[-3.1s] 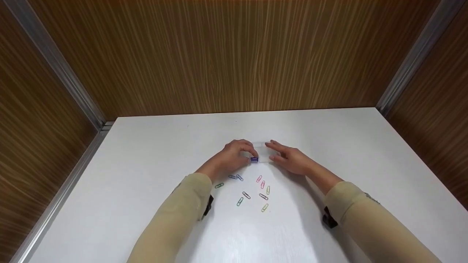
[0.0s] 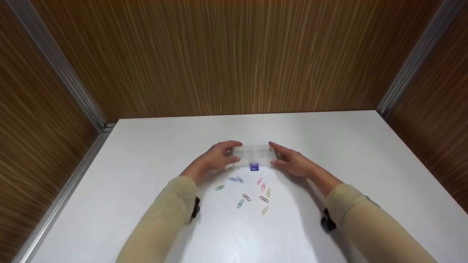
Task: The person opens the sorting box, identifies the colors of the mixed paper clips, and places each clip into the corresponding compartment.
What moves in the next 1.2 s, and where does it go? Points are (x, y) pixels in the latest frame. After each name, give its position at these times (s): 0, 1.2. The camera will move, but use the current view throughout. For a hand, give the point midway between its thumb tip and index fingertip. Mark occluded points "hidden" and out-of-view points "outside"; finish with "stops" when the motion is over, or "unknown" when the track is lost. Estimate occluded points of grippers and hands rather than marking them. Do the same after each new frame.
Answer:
left hand: (245, 150) (243, 136)

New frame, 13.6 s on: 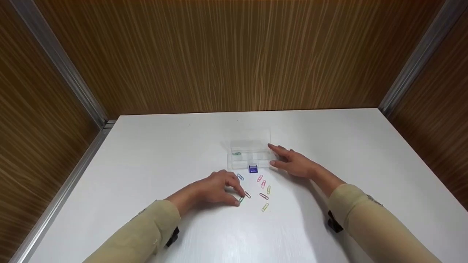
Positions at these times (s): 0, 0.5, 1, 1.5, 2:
green paper clip: (241, 200) (239, 198) (237, 198) (237, 194) (238, 169)
left hand: (245, 199) (243, 196) (243, 194) (241, 188) (240, 165)

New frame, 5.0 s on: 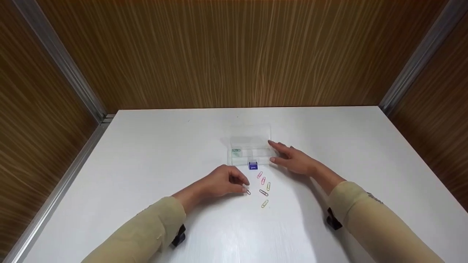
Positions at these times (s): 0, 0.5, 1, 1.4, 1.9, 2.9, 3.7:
dark red paper clip: (247, 191) (247, 191) (248, 192) (248, 192) (249, 192) (249, 191) (248, 173)
left hand: (252, 187) (253, 188) (252, 189) (252, 190) (252, 191) (251, 189) (251, 170)

